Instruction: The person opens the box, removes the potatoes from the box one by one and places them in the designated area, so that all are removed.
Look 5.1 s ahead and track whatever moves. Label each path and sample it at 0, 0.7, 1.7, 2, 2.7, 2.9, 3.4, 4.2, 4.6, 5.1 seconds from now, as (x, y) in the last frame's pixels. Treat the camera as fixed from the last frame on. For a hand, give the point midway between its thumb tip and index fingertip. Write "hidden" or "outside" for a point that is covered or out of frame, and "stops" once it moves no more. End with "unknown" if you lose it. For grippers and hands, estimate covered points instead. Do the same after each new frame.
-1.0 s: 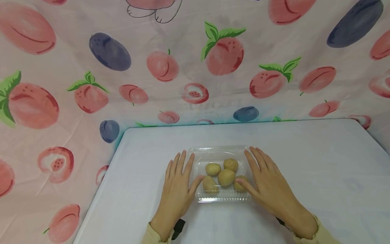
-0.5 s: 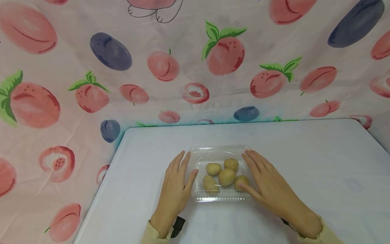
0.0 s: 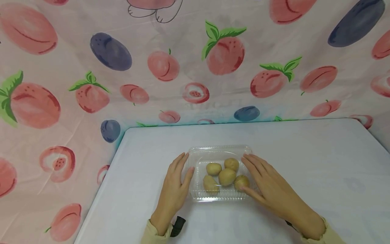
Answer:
left hand: (192, 160) (190, 160) (192, 165) (196, 171) (199, 183) (200, 183) (199, 183) (198, 181) stops
right hand: (241, 172) (241, 180) (243, 185) (243, 186) (243, 186) (242, 186) (243, 187) (243, 183) stops

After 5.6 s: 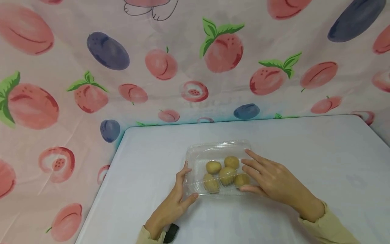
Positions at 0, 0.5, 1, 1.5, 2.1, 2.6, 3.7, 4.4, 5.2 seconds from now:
clear plastic box lid: (221, 165) (220, 164) (221, 162) (221, 157) (222, 150) (222, 143) (220, 121) (217, 129) (217, 129)
left hand: (196, 181) (194, 180) (192, 180) (189, 177) (190, 179) stops
right hand: (242, 177) (242, 175) (244, 174) (248, 167) (248, 154) (248, 145) (253, 129) (252, 140) (246, 145)

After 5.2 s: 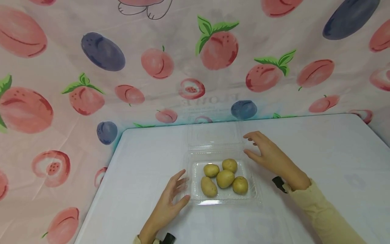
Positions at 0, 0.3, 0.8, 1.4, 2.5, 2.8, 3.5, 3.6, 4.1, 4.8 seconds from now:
oval yellow potato: (225, 179) (225, 179) (225, 179) (225, 179) (225, 179) (225, 179) (225, 180) (225, 179) (228, 175) (239, 160)
left hand: (189, 182) (188, 177) (186, 167) (186, 163) (188, 165) stops
right hand: (244, 145) (241, 148) (237, 156) (231, 168) (225, 181) (223, 181) (224, 181) (224, 180) (228, 176) (240, 162)

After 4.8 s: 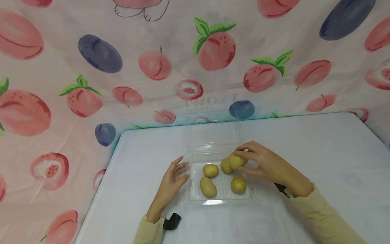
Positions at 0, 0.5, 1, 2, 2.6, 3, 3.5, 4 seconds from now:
oval yellow potato: (238, 160) (245, 156) (251, 152) (261, 148) (266, 148) (267, 147) (268, 146) (270, 147)
right hand: (238, 162) (246, 159) (250, 154) (261, 150) (264, 150) (266, 149) (268, 148) (269, 148)

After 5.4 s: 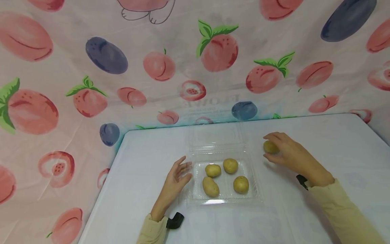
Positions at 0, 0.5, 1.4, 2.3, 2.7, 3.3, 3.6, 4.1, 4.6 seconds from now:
right hand: (266, 148) (257, 153) (245, 163) (237, 177) (236, 184) (237, 188) (237, 187) (236, 186) (237, 179)

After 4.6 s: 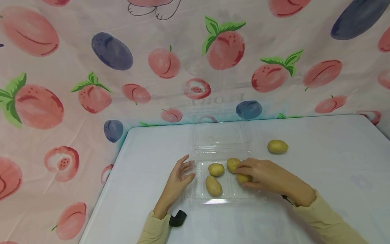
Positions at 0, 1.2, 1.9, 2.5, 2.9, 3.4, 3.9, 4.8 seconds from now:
round yellow potato: (245, 177) (257, 162) (267, 159) (273, 161) (275, 162) stops
right hand: (241, 178) (253, 165) (262, 163) (269, 164) (271, 165) stops

